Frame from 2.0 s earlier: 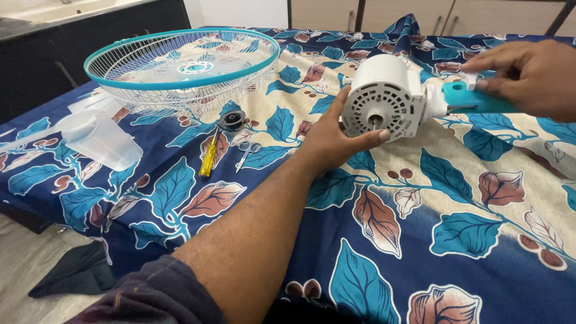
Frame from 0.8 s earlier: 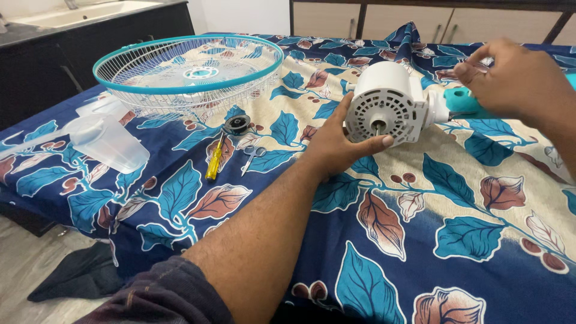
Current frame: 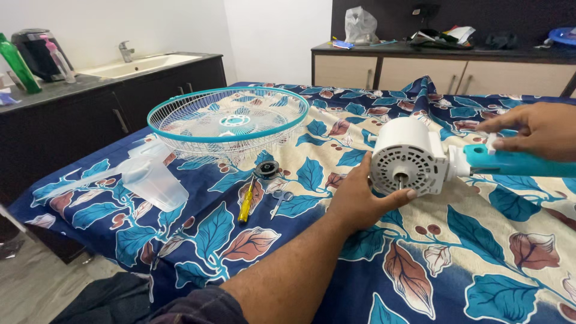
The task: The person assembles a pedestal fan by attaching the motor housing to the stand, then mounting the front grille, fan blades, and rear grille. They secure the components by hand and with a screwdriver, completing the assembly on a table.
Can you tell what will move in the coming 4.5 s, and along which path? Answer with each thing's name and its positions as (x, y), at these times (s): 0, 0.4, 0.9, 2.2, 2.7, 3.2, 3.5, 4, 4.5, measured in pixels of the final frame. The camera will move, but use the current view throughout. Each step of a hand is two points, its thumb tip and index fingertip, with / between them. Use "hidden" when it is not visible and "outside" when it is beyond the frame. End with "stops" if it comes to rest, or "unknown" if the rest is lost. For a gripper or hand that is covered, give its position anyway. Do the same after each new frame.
white wing knob screw: (491, 143) (494, 145) (497, 148) stops
right hand: (492, 142)/(488, 132) (491, 157)/(512, 160) (492, 157)/(495, 135) (489, 177)/(509, 159) (511, 175)/(518, 171) (492, 164)/(505, 176) (490, 167)/(527, 150) (485, 170)/(521, 168) (494, 160)/(513, 175)

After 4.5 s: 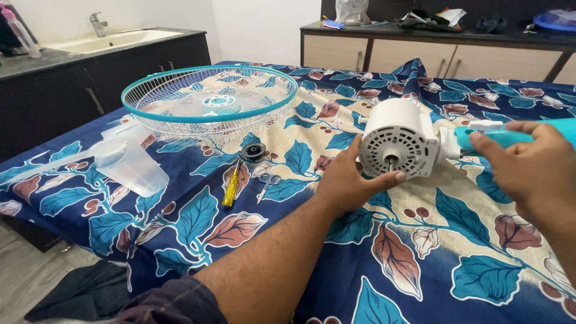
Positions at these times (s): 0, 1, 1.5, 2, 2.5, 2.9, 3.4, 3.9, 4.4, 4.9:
right hand: (479, 138)/(496, 153) (487, 127)/(520, 107) (489, 129)/(494, 116) (465, 129)/(489, 120) (462, 137)/(475, 113) (469, 128)/(489, 116) (484, 135)/(471, 133) (509, 132)/(491, 135) (486, 134)/(484, 127) (486, 138)/(482, 128)

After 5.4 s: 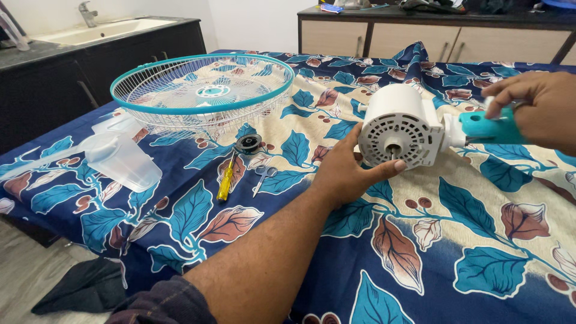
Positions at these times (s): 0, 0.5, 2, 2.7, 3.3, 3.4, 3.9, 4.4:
white fan motor housing: (400, 127) (399, 128) (398, 128) (402, 130) (402, 125) (409, 115) (392, 114) (385, 114)
teal fan stand with base: (497, 128) (497, 128) (497, 128) (497, 128) outside outside outside outside
white wing knob screw: (491, 105) (494, 109) hidden (500, 183) (505, 167) (506, 164) (511, 149) hidden
left hand: (404, 168)/(367, 126) (402, 168)/(370, 128) (311, 169)/(318, 162) (376, 118)/(369, 134) (354, 110)/(363, 127) (344, 100)/(364, 120) (348, 103)/(392, 103) (343, 115)/(386, 108)
right hand: (499, 120)/(490, 112) (485, 112)/(484, 111) (372, 215)/(371, 208) (501, 164)/(488, 165) (462, 106)/(442, 121) (476, 98)/(447, 110) (541, 93)/(497, 123) (550, 86)/(513, 113)

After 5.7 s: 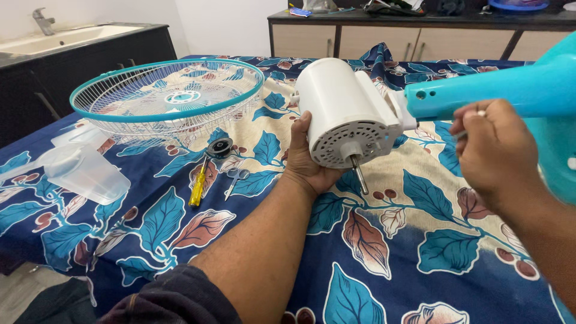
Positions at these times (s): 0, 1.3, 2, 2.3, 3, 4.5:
teal fan stand with base: (544, 92) outside outside outside outside outside
white wing knob screw: (480, 114) (424, 82) (433, 87) (440, 86) (461, 82) (432, 90)
right hand: (470, 114)/(455, 120) (420, 94)/(422, 72) (429, 69)/(452, 95) (434, 99)/(445, 69) (432, 97)/(452, 66) (446, 69)/(446, 93)

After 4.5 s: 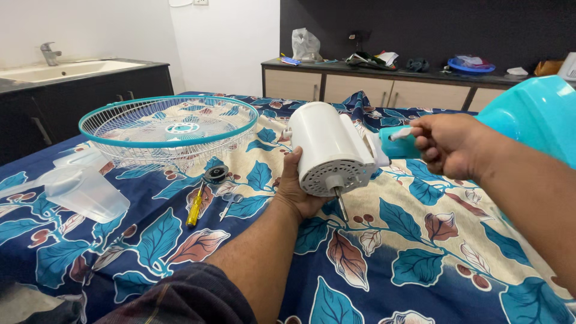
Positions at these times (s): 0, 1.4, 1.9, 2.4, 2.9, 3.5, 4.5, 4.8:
white fan motor housing: (329, 148) (332, 150) (335, 130) (338, 119) (336, 125) (332, 140) stops
teal fan stand with base: (522, 120) (526, 121) (525, 118) (517, 118) (523, 122) (515, 124) (496, 123) (499, 125)
white wing knob screw: (401, 133) (404, 130) (417, 121) (420, 118) (419, 111) (403, 125) (412, 133) (411, 125)
left hand: (296, 149)/(329, 146) (298, 148)/(331, 144) (302, 125)/(331, 122) (309, 111)/(338, 109) (304, 121)/(332, 118) (297, 136)/(327, 131) (293, 142)/(324, 136) (294, 142)/(326, 136)
right hand: (411, 118)/(412, 136) (400, 137)/(424, 141) (406, 127)/(426, 118) (423, 98)/(418, 138) (421, 120)/(440, 133) (404, 127)/(427, 128) (423, 120)/(421, 147) (404, 129)/(430, 144)

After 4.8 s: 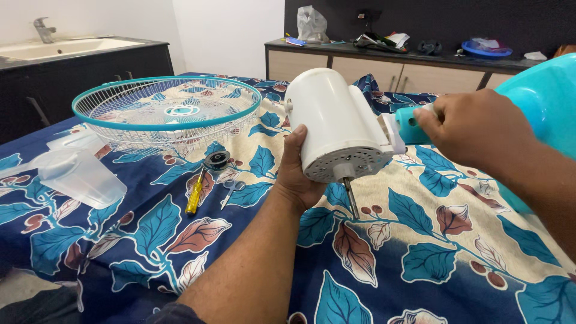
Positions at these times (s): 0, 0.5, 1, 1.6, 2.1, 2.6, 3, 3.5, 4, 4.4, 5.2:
teal fan stand with base: (536, 108) (521, 113) (524, 110) (517, 110) (532, 106) (528, 109) (523, 109) stops
white wing knob screw: (428, 109) (430, 119) (421, 115) (414, 117) (422, 110) (420, 119) (418, 121) (425, 116) (425, 122) (420, 125) (425, 122)
right hand: (420, 113)/(447, 129) (452, 106)/(425, 146) (437, 103)/(423, 136) (427, 107)/(420, 127) (417, 119)/(439, 117) (434, 114)/(421, 137) (425, 109)/(431, 133) (430, 112)/(440, 130) (417, 129)/(449, 123) (427, 111)/(413, 139) (429, 112)/(416, 152)

